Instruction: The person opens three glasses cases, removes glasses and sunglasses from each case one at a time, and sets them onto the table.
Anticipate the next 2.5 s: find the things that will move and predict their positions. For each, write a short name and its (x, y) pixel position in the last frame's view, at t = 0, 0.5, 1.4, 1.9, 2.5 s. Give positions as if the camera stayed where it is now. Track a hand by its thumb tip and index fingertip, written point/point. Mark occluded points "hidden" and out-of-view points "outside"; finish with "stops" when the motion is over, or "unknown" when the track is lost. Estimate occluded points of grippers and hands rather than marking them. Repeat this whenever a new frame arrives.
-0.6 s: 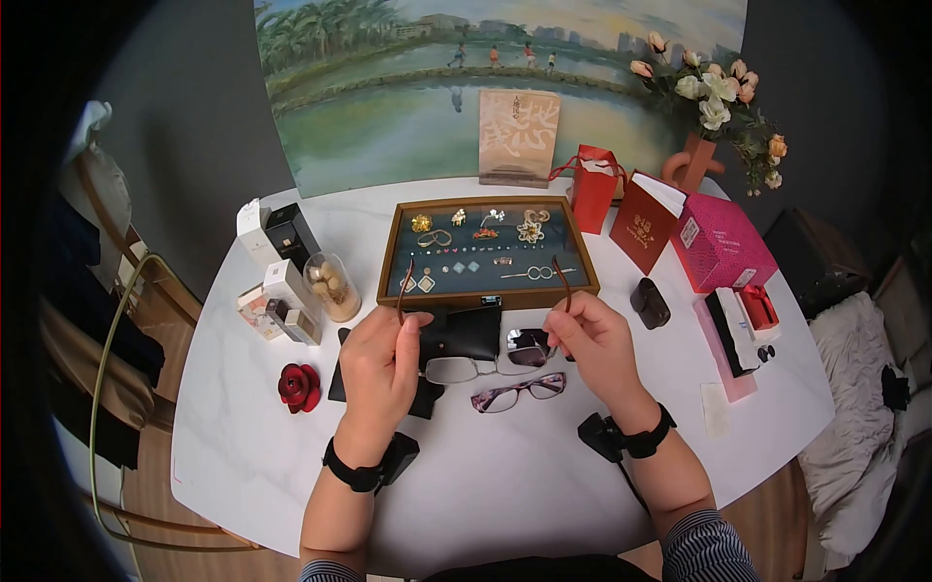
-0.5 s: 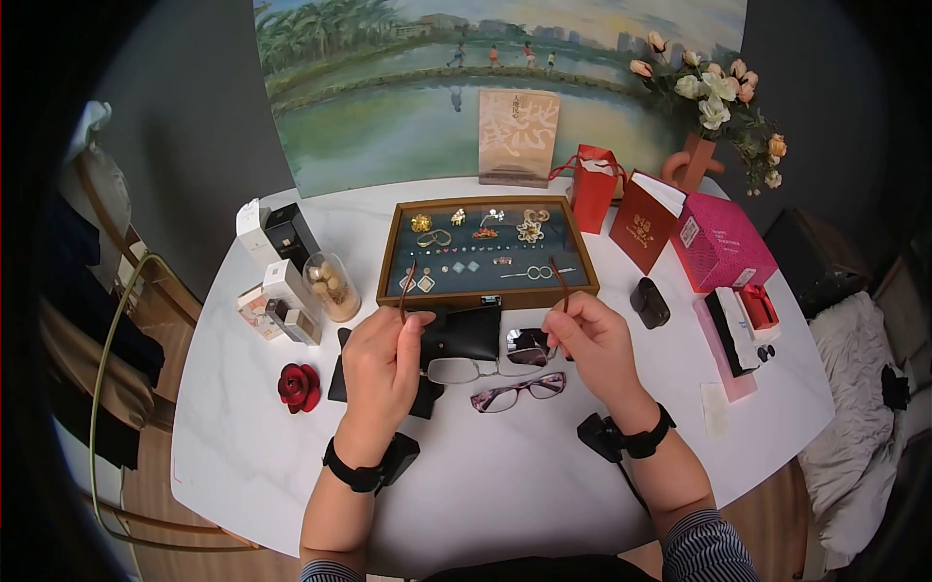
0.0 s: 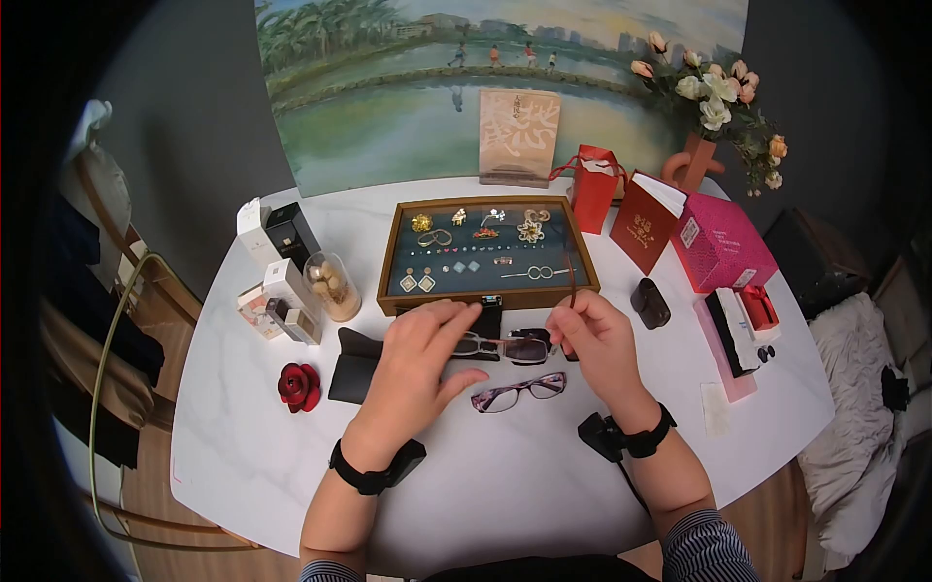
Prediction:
thin metal-framed glasses with brown arms: (491, 346) (508, 325) (499, 351) (503, 349) (506, 361)
left hand: (473, 375)/(470, 308) (470, 369)/(479, 323) (470, 358)/(485, 338) (477, 366)/(491, 345) (485, 375)/(496, 339)
right hand: (549, 312)/(550, 324) (539, 326)/(543, 335) (545, 319)/(541, 299) (528, 345)/(520, 333) (506, 375)/(505, 344)

